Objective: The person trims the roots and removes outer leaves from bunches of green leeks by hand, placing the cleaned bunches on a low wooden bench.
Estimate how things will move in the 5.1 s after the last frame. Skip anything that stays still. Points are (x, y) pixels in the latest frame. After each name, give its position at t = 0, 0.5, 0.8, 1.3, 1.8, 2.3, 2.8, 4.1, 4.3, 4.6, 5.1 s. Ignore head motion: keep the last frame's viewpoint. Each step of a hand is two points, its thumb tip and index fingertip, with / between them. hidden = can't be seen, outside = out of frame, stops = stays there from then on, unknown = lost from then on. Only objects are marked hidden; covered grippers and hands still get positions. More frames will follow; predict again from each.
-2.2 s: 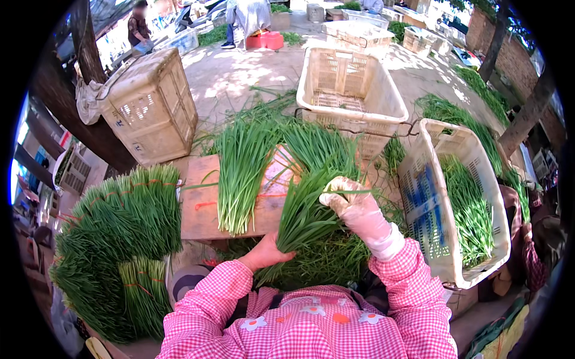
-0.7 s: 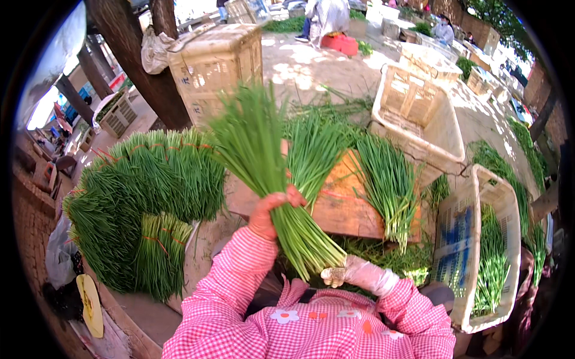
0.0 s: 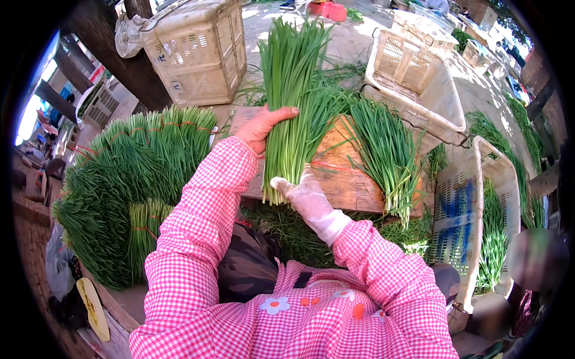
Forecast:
bunch of green leeks: (287, 112) (306, 121) (312, 125) (308, 123) (293, 135) (355, 111) stops
bunch of green leeks: (386, 154) (386, 154) (386, 154) (384, 145) (401, 153) (427, 166) (376, 200) (396, 109) (342, 110) (316, 145) (310, 147)
left hand: (290, 109)/(292, 102) (322, 154)/(296, 111) (307, 154)/(292, 117) (312, 150)/(288, 111) (278, 116)/(258, 121) (330, 139)/(328, 134) (369, 216)/(380, 217) (410, 146)/(405, 124) (357, 110)/(354, 90) (287, 106)/(299, 92) (274, 109)/(285, 88)
right hand: (273, 182)/(295, 161) (293, 177)/(308, 173) (286, 199)/(307, 177) (382, 196)/(411, 172) (400, 192)/(412, 184) (427, 203)/(418, 198) (367, 247)/(345, 254) (380, 132)/(394, 106) (385, 184)/(408, 130) (384, 215)/(381, 204) (371, 221)/(374, 193)

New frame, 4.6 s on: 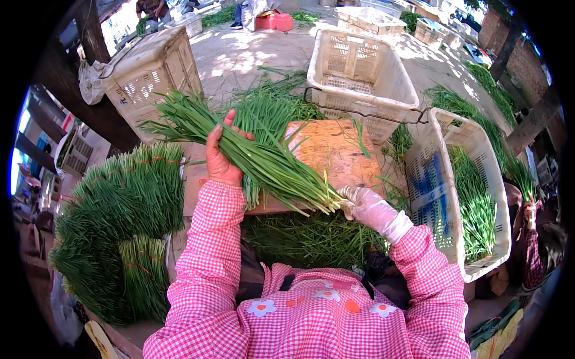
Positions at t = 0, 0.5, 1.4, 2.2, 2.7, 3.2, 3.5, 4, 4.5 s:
bunch of green leeks: (252, 157) (238, 161) (246, 181) (270, 172) (266, 162) (265, 158) (267, 159) (262, 155) (263, 156)
left hand: (223, 129)/(234, 113) (210, 135)/(218, 113) (196, 143)/(203, 120) (231, 138)/(237, 135) (230, 135)/(234, 133) (225, 134)/(233, 133) (230, 135)/(239, 135) (222, 137)/(231, 133) (224, 138)/(231, 136)
right hand: (341, 207)/(338, 198) (320, 215)/(314, 188) (344, 197)/(338, 196) (350, 171)/(349, 163) (357, 184)/(352, 176) (387, 160)/(379, 162) (320, 211)/(314, 208) (379, 170)/(378, 155) (369, 168)/(363, 159)

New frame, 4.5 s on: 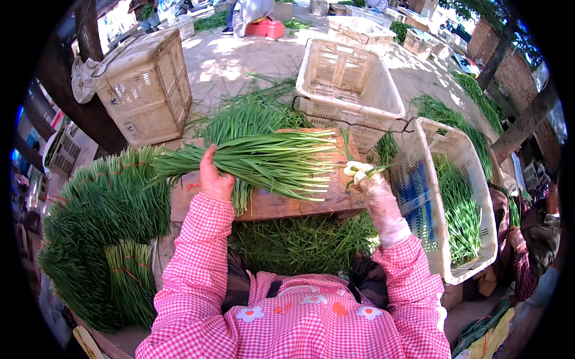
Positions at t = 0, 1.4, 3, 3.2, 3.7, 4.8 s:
bunch of green leeks: (252, 162) (264, 163) (239, 181) (235, 181) (238, 194) (241, 192)
left hand: (214, 143)/(221, 141) (223, 142)/(229, 140) (204, 144)/(206, 144) (198, 145)/(200, 144) (201, 149)/(206, 147) (219, 154)/(221, 154)
right hand: (357, 175)/(351, 167) (340, 192)/(325, 178) (306, 225)/(298, 217) (314, 244)/(315, 238) (305, 225)/(298, 210) (447, 200)/(437, 203)

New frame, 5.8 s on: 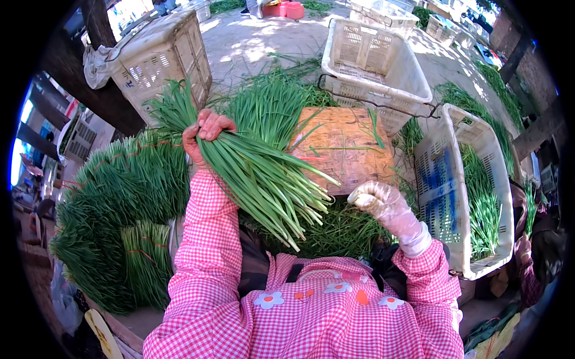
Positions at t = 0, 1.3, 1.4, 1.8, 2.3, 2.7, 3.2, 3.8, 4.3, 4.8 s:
bunch of green leeks: (247, 166) (266, 150) (264, 147) (284, 149) (323, 160) (317, 160) (329, 162) (337, 160) stops
left hand: (193, 126)/(198, 124) (257, 120)/(256, 118) (262, 125)/(263, 125) (283, 129)/(284, 129) (299, 157)/(270, 136) (306, 216)/(300, 219) (295, 210)/(289, 220) (325, 208)/(329, 206) (323, 204)/(330, 202) (324, 198)/(324, 202)
right hand: (357, 200)/(355, 201) (329, 241)/(347, 174) (318, 237)/(341, 179) (318, 235)/(309, 224) (320, 212)/(312, 215) (316, 214)/(310, 217) (323, 215)/(318, 219) (338, 210)/(330, 218) (350, 206)/(344, 209) (343, 208)/(336, 211)

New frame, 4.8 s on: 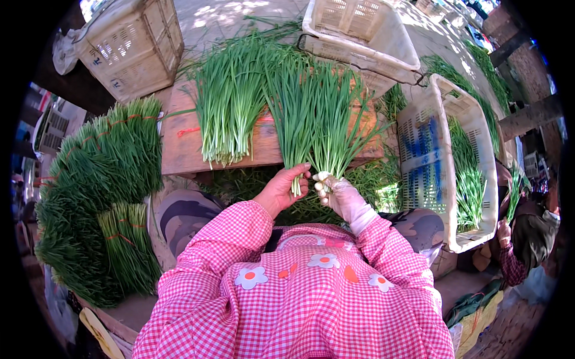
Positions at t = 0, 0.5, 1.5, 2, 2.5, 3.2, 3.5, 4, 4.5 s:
bunch of green leeks: (319, 121) (295, 120) (314, 130) stops
left hand: (305, 164)/(305, 168) (304, 168)/(307, 169) (322, 183)/(327, 174) (318, 185)/(323, 181) (322, 187)/(323, 180) (312, 190)/(322, 183) (310, 189)/(321, 181) (312, 189)/(319, 184) (317, 187)/(319, 187)
right hand: (325, 174)/(318, 177) (416, 120)/(397, 113) (325, 181)/(327, 184) (322, 183)/(324, 185) (335, 167)/(332, 174) (328, 170)/(329, 172) (329, 167)/(333, 169) (342, 170)/(345, 166) (479, 158)/(474, 148)

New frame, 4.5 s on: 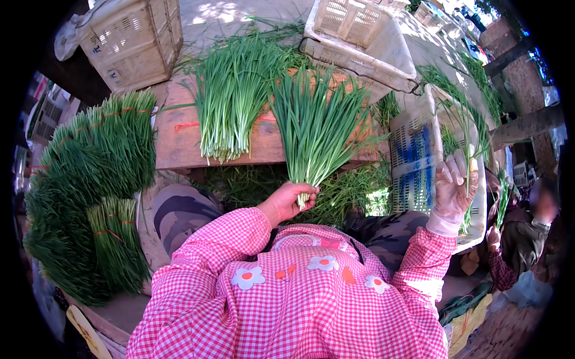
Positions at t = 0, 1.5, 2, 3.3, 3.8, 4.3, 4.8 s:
bunch of green leeks: (314, 133) (330, 123) (328, 132) (332, 177) (332, 170) (330, 179) (330, 184)
left hand: (314, 187)/(316, 188) (321, 199)/(324, 192) (297, 204)/(296, 200) (259, 234)/(275, 218) (262, 227)/(273, 216) (261, 231)/(274, 219) (259, 232)/(273, 222)
right hand: (473, 165)/(469, 156) (341, 185)/(332, 175) (362, 144)/(356, 138) (393, 153)/(392, 144) (417, 142)/(418, 122) (423, 125)/(421, 125) (394, 101)/(388, 99)

